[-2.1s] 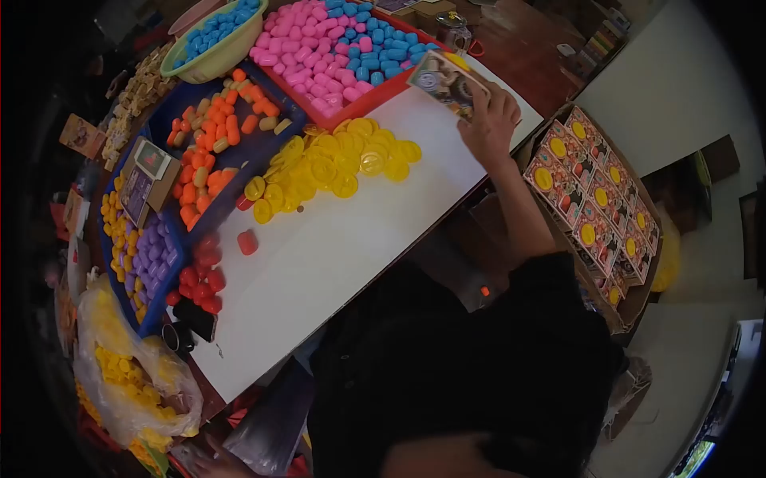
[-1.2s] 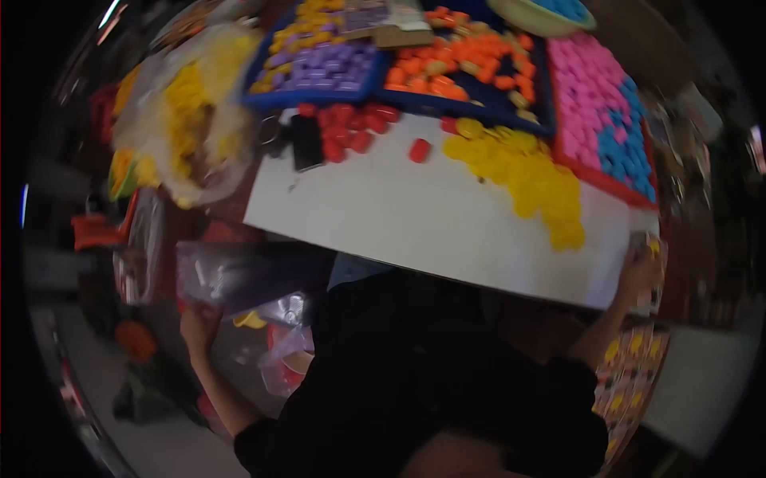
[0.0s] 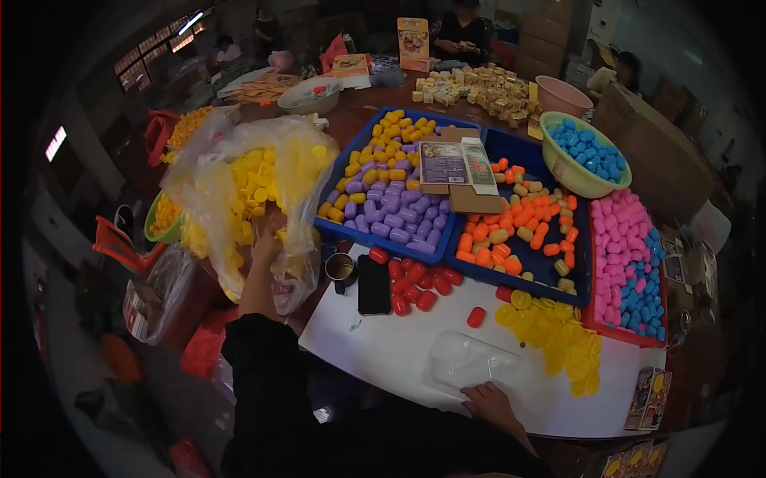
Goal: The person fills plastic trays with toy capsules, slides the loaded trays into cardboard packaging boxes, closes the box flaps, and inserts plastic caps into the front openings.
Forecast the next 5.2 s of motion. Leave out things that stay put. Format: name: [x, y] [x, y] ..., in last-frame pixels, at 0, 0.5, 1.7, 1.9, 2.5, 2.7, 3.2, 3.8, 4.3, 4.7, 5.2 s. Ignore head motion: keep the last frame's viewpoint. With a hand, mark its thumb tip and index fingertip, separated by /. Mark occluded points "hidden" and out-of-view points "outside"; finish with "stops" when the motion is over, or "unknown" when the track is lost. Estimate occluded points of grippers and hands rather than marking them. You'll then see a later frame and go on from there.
clear plastic tray: [474, 366] [460, 370] [459, 367] [454, 369] [449, 369] [447, 370] [449, 368] [463, 354] stops
yellow plastic cylinder: hidden [259, 241] [438, 374] [441, 374] [441, 373] [438, 372] [435, 370] [437, 367] stops
red toy capsule: [476, 317] [476, 317] [544, 300] hidden hidden hidden hidden hidden [491, 372] stops
blue toy capsule: hidden hidden hidden hidden hidden hidden [649, 260] [457, 369] stops
left hand: [279, 239]/[272, 231] [251, 228]/[251, 230] [437, 370]/[444, 366] [437, 371]/[440, 367] [436, 370]/[437, 366] [432, 372]/[432, 369] [431, 371]/[433, 369] [442, 362]/[443, 357] [379, 218]/[370, 200] [364, 192]/[368, 178] [352, 202]/[352, 185]
right hand: [463, 405]/[461, 392] [459, 406]/[455, 396] [542, 302]/[544, 294] [609, 265]/[611, 256] [649, 292]/[656, 287] [660, 254]/[668, 249] [650, 261]/[650, 252] [469, 383]/[460, 363] [484, 374]/[474, 357] [556, 290]/[560, 274] [525, 239]/[528, 223]

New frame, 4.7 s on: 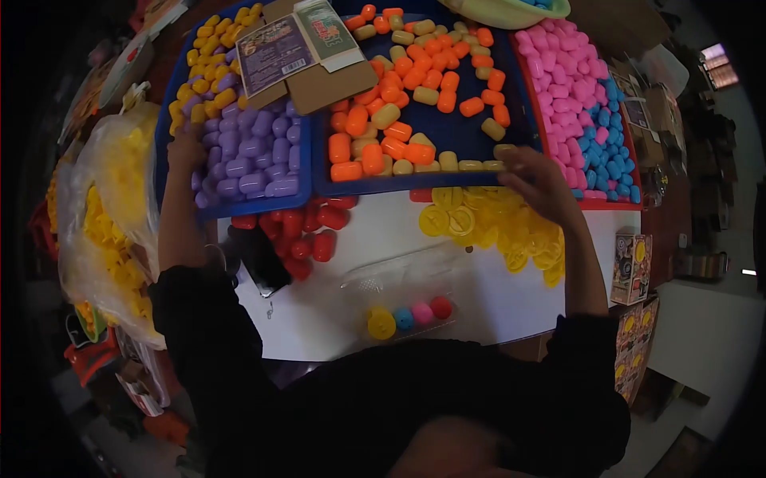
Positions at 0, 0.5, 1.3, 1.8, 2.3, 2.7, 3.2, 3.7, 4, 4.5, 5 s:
clear plastic tray: [401, 294] [401, 294] [401, 294] [401, 294] [406, 301] [368, 316] stops
yellow toy capsule: hidden [182, 149] [257, 180] [372, 317] stops
purple toy capsule: hidden hidden [242, 224] [376, 284] [409, 283] [382, 293] stops
tan toy capsule: hidden [422, 95] [478, 253] [422, 296] [405, 305] [391, 311] stops
orange toy capsule: hidden hidden [509, 253] [445, 295] [437, 289] [411, 311] stops
printed cardboard toy box: [299, 54] [299, 54] hidden hidden hidden hidden [325, 41] [565, 262] [536, 298] [530, 326] [524, 331]
left hand: [201, 144]/[198, 123] [192, 167]/[182, 148] [251, 211]/[256, 186] [383, 274]/[392, 272] [415, 301]/[410, 283] [341, 269]/[331, 262] [298, 183]/[248, 144] [488, 320]/[516, 273] [512, 335]/[532, 294] [510, 369]/[527, 324] [519, 376]/[515, 307]
right hand: [497, 182]/[498, 154] [429, 105]/[428, 82] [482, 258]/[486, 233] [440, 318]/[431, 288] [434, 330]/[443, 282] [407, 197]/[417, 134] [391, 86]/[428, 32] [608, 278]/[625, 234] [545, 328]/[589, 304] [533, 367]/[561, 339] [523, 362]/[550, 326]

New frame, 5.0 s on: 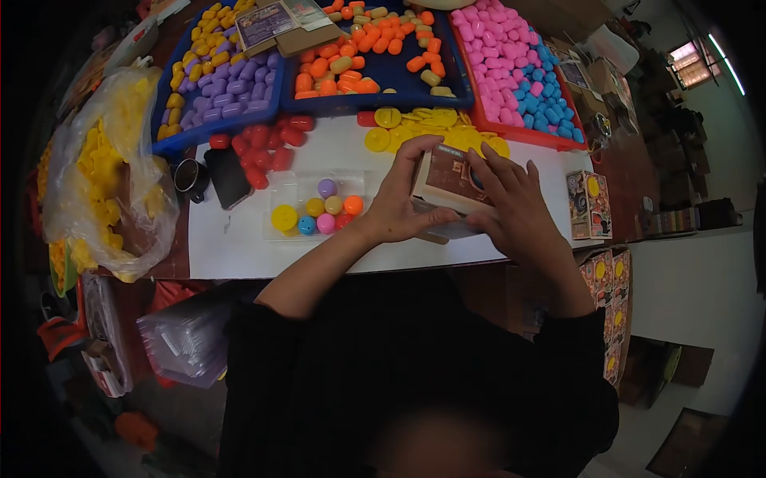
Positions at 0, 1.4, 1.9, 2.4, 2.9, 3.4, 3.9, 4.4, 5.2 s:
clear plastic tray: [315, 204] [315, 204] [315, 204] [337, 206] [328, 213] [294, 219] [302, 216] hidden hidden
printed cardboard toy box: [457, 189] [507, 194] [466, 229] [431, 213] [407, 212] [376, 211] [382, 210] [375, 217] [371, 214]
left hand: [456, 218]/[433, 137] [422, 212]/[426, 161] [387, 232]/[426, 227] [308, 245]/[339, 168] [313, 252]/[339, 171] [275, 221]/[269, 210] [284, 222]/[291, 220] [325, 214]/[342, 219] [349, 254]/[347, 220]
right hand: [463, 220]/[472, 155] [544, 244]/[561, 204] [411, 270]/[427, 228] [397, 233]/[393, 227] [370, 236]/[367, 219] [335, 241]/[335, 221] [336, 244]/[337, 225] [344, 257]/[343, 220] [386, 122]/[394, 113]

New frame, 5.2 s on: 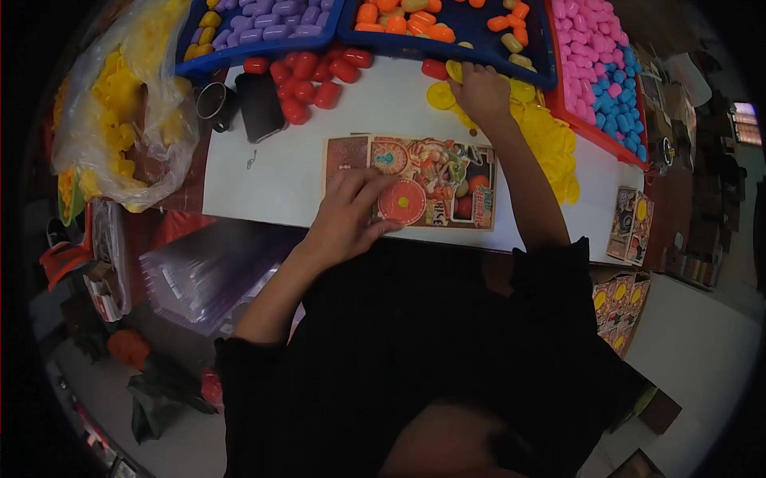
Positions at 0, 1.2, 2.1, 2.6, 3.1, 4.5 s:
printed cardboard toy box: [425, 182] [431, 161] [439, 172] [446, 173] [451, 160] [548, 185]
round yellow plastic cap: [456, 72] [443, 163] [416, 188] [422, 187] [422, 174] hidden
left hand: [389, 221]/[396, 183] [410, 201]/[418, 128] [402, 181]/[397, 164] [401, 170]/[400, 108] [396, 176]/[400, 106] [421, 191]/[459, 134]
right hand: [456, 78]/[467, 71] [450, 185]/[456, 160] [438, 193]/[433, 181] [417, 189]/[426, 159] [428, 196]/[428, 168] [462, 207]/[475, 143]

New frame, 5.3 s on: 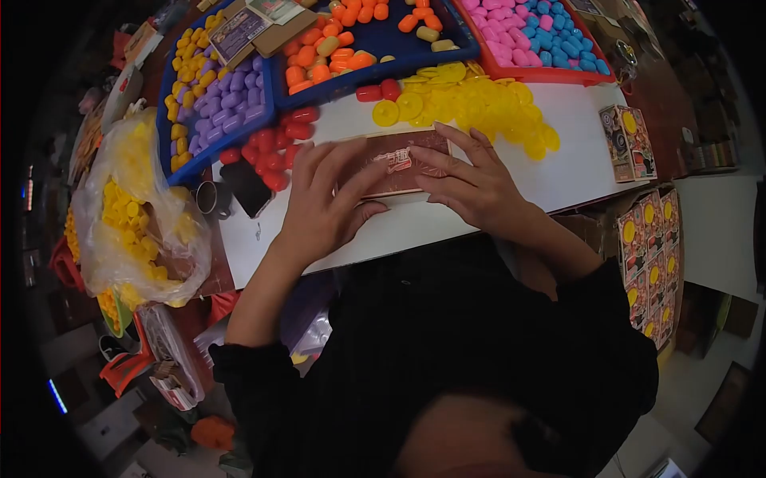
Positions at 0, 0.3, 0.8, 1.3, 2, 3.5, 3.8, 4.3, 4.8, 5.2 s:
printed cardboard toy box: [395, 165] [389, 159] [607, 137] [607, 141] [621, 148] stops
round yellow plastic cap: hidden hidden [611, 117] [604, 121] [622, 129] stops
clear plastic tray: hidden hidden hidden hidden hidden [176, 374] [344, 208] [363, 190] [346, 195] [366, 195]
yellow plastic cylinder: hidden hidden hidden hidden hidden hidden hidden [174, 228] [153, 205] [373, 192]
left hand: [381, 205]/[384, 161] [365, 202]/[356, 181] [139, 441]/[67, 361] [107, 339]/[62, 222] [154, 409]/[116, 375] [172, 385]/[185, 384] [288, 239]/[290, 233] [186, 232]/[181, 227] [157, 199]/[156, 191] [343, 199]/[335, 172]
right hand: [437, 201]/[422, 178] [429, 204]/[435, 135] [596, 148]/[602, 123] [592, 152]/[593, 130] [470, 154]/[471, 134] [409, 219]/[397, 203] [392, 241]/[369, 228] [395, 227]/[371, 215] [372, 217]/[339, 162] [368, 211]/[355, 170]

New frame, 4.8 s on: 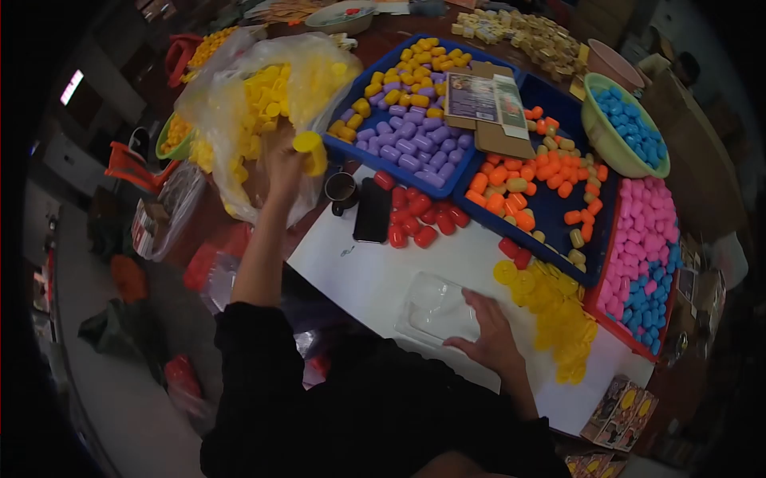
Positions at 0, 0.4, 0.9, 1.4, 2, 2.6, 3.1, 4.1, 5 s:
clear plastic tray: [445, 313] [455, 324] [455, 314] [440, 320] [455, 300] [458, 297] [458, 294] stops
yellow plastic cylinder: [310, 152] [461, 327] [432, 316] [416, 327] [428, 305] [426, 302] [429, 302] stops
pink toy capsule: hidden hidden hidden hidden hidden hidden [652, 265] [465, 316] [465, 316]
blue toy capsule: hidden hidden hidden hidden hidden hidden [653, 250] [449, 310] [449, 310]
left hand: [316, 151]/[321, 144] [451, 323]/[462, 302] [442, 319]/[442, 315] [410, 320]/[412, 319] [418, 297]/[422, 295] [419, 294]/[415, 294] [422, 295]/[424, 294] [401, 109]/[407, 79] [375, 80]/[367, 77]
right hand: [445, 340]/[464, 291] [445, 332]/[466, 304] [434, 352]/[445, 324] [430, 228]/[432, 219] [648, 235]/[656, 239] [665, 268]/[667, 276] [642, 256]/[650, 250] [513, 314]/[508, 283] [577, 241]/[584, 235]

